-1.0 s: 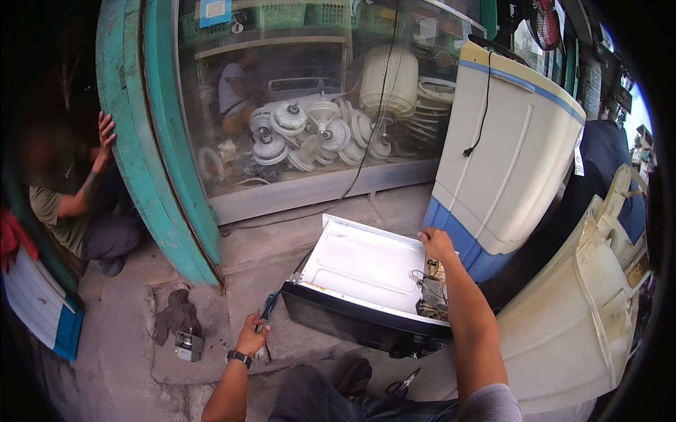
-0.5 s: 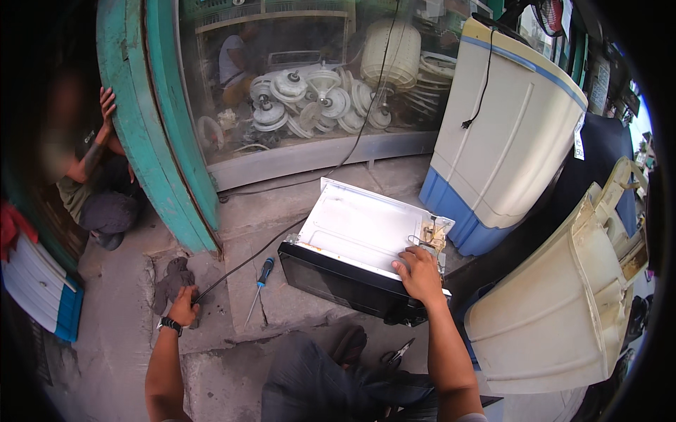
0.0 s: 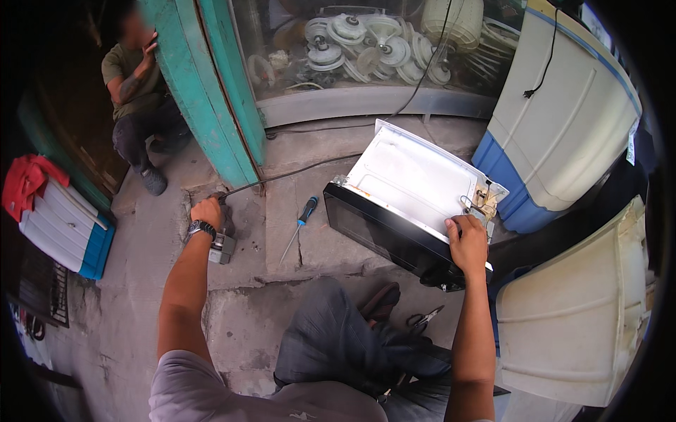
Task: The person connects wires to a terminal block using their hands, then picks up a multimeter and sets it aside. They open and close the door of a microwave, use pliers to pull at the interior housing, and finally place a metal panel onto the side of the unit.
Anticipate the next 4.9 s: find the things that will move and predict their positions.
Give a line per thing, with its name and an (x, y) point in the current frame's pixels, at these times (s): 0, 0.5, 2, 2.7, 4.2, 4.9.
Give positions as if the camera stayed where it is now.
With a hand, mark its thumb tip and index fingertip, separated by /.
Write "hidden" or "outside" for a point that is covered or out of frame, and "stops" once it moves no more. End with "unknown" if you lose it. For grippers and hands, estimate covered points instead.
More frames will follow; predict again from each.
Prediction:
black power cord with white plug: (222, 195) (237, 211) (291, 223) stops
left hand: (217, 204)/(216, 201) (250, 208)/(244, 210) (297, 234)/(276, 217) (299, 230)/(282, 212) (298, 234)/(286, 215) (297, 234)/(286, 216)

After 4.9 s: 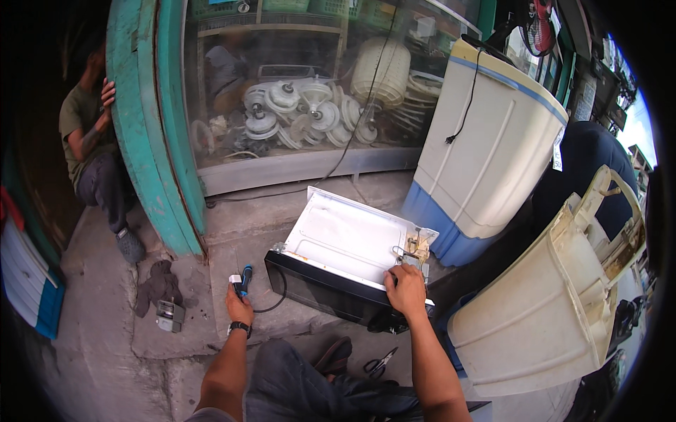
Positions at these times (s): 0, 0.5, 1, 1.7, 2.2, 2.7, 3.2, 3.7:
black power cord with white plug: (238, 286) (237, 286) (235, 286) (236, 286) (234, 285) (240, 259) (197, 261) (273, 223)
left hand: (243, 301)/(229, 284) (243, 299)/(229, 283) (242, 299)/(228, 283) (242, 300)/(228, 284) (241, 297)/(226, 282) (247, 266)/(240, 255) (207, 258)/(202, 256) (274, 230)/(269, 219)
right hand: (388, 274)/(392, 273) (388, 274)/(392, 273) (388, 274)/(392, 273) (388, 275)/(392, 273) (387, 274)/(391, 273) (387, 274)/(391, 275) (384, 271)/(388, 272) (404, 301)/(411, 293)

